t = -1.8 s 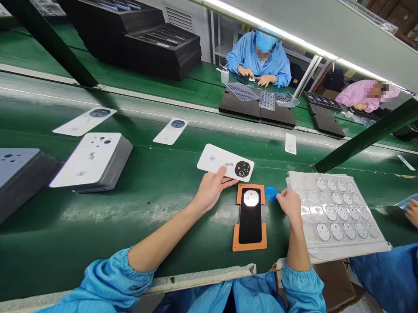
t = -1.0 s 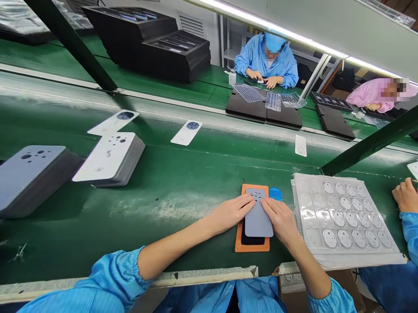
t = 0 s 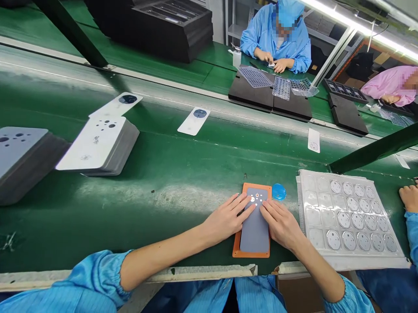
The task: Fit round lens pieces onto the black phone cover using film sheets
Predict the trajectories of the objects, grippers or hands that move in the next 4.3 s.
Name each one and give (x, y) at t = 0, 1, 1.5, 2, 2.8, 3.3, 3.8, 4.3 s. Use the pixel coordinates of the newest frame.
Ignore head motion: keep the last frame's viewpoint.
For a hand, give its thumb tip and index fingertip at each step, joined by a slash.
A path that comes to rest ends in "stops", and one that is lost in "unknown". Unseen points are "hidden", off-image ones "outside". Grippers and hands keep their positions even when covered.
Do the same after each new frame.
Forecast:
white and grey phone back cover: (255, 221) (255, 221) (252, 221) (253, 222) (277, 134) (289, 147) stops
white and grey phone back cover: (194, 121) (194, 121) (194, 121) (194, 121) (194, 121) (219, 126) (230, 117) hidden
round silver lens piece: hidden hidden hidden hidden hidden hidden (351, 237) (338, 243)
round blue protective film: (200, 113) (200, 113) (200, 113) (200, 113) (200, 113) (221, 118) (246, 117) hidden
left hand: (239, 218)/(254, 208) (262, 195)/(259, 191) (259, 201)/(260, 190) (257, 186)/(259, 190) (234, 154)/(233, 146) (227, 140)/(215, 123) (221, 120)/(222, 120) unknown
right hand: (270, 219)/(259, 209) (269, 221)/(259, 208) (263, 224)/(268, 225) (253, 215)/(268, 224) (273, 154)/(275, 151) (286, 213)/(282, 207) (350, 232)/(346, 228) (343, 243)/(343, 237)

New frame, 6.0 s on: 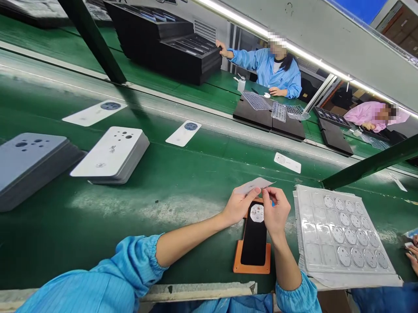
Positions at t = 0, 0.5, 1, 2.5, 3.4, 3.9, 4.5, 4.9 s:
white and grey phone back cover: (254, 185) (264, 196) (246, 167) (261, 230) (256, 235) stops
left hand: (260, 188)/(266, 186) (264, 201)/(273, 187) (248, 170)/(251, 166) (244, 233)/(254, 218) (260, 208)/(259, 202) (264, 208)/(259, 202) (267, 217)/(260, 203) (269, 215)/(261, 203)
right hand: (266, 191)/(264, 192) (268, 192)/(267, 194) (285, 204)/(286, 208) (268, 227)/(261, 216) (268, 237)/(259, 219) (268, 237)/(260, 218) (282, 237)/(272, 232) (270, 233)/(266, 233)

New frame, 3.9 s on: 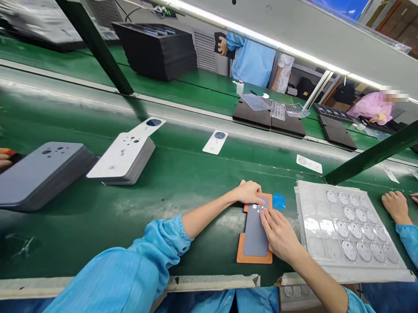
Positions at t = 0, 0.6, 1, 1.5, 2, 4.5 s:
white and grey phone back cover: (257, 228) (261, 230) (264, 228) (261, 224) (257, 226) (298, 162)
white and grey phone back cover: (216, 142) (216, 142) (216, 142) (216, 142) (216, 142) (252, 166)
round blue protective film: (220, 135) (220, 135) (220, 135) (220, 135) (220, 135) (256, 181)
left hand: (264, 204)/(260, 198) (268, 212)/(261, 199) (269, 210)/(262, 199) (254, 209)/(260, 197) (258, 199)/(262, 192) (258, 175)/(255, 171)
right hand: (269, 232)/(261, 213) (282, 231)/(273, 226) (271, 227)/(268, 228) (267, 227)/(269, 234) (261, 218)/(263, 223) (350, 247)/(348, 238)

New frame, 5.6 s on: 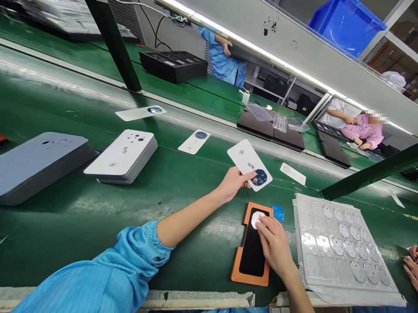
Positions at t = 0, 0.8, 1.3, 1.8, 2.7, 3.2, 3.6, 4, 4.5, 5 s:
white and grey phone back cover: (250, 164) (267, 189) (270, 195) (275, 202) (278, 208) (283, 210) (281, 211) (282, 209) (278, 199) (257, 164)
round blue protective film: (259, 177) hidden hidden hidden hidden hidden (279, 208) (278, 210) (278, 212) (277, 213)
right hand: (264, 232)/(254, 224) (269, 195)/(273, 195) (272, 197)/(274, 200) (275, 198)/(275, 201) (274, 196)/(273, 196) (278, 196)/(275, 197) (280, 199)/(275, 198) (275, 203)/(274, 198) (278, 201)/(275, 203) (286, 219)/(287, 224)

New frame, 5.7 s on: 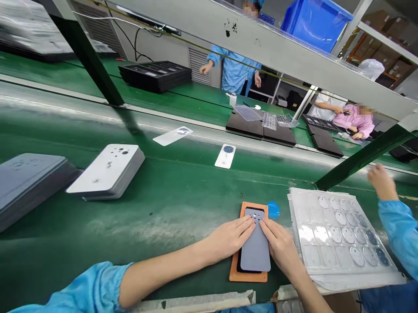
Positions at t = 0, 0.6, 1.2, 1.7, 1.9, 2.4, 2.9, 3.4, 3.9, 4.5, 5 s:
white and grey phone back cover: (255, 241) (253, 242) (252, 242) (251, 242) (253, 239) (252, 240) (253, 239) (252, 242) (252, 242) (254, 241) (266, 233)
left hand: (243, 234)/(259, 226) (242, 236)/(253, 222) (242, 232)/(250, 224) (243, 237)/(250, 225) (243, 241)/(252, 227) (242, 240)/(251, 227) (242, 244)/(251, 226) (242, 265)/(252, 228) (257, 210)/(255, 208) (258, 210)/(253, 208) (253, 198)/(251, 201)
right hand: (269, 233)/(258, 222) (265, 229)/(256, 220) (264, 232)/(256, 224) (263, 234)/(257, 226) (263, 234)/(257, 226) (263, 235)/(257, 227) (264, 235)/(258, 227) (265, 235)/(254, 226) (267, 238)/(254, 226) (263, 236)/(265, 231) (262, 225)/(266, 225)

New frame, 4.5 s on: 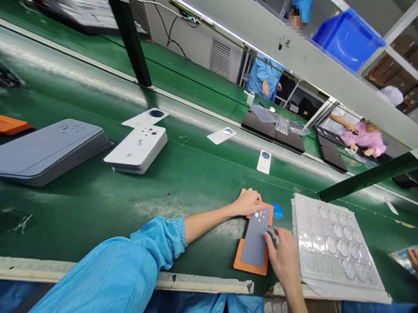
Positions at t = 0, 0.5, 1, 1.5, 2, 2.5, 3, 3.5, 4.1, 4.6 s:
white and grey phone back cover: (255, 237) (267, 231) (288, 169) (299, 174) stops
white and grey phone back cover: (264, 161) (264, 161) (264, 161) (269, 163) (269, 194) (257, 180) (248, 171) (248, 171) (251, 166) (259, 175)
round silver lens piece: hidden hidden hidden hidden hidden (345, 259) (336, 243) (261, 211) stops
left hand: (264, 208)/(259, 206) (262, 196)/(259, 199) (261, 199)/(256, 203) (261, 199)/(257, 203) (257, 188)/(266, 188) unknown
right hand: (268, 233)/(270, 229) (269, 222)/(271, 223) (286, 173)/(292, 168) (264, 168)/(275, 168) (276, 199)/(273, 201) (340, 255)/(338, 251) (334, 241)/(333, 235) (264, 220)/(257, 212) (257, 221)/(253, 213) (268, 196)/(265, 194)

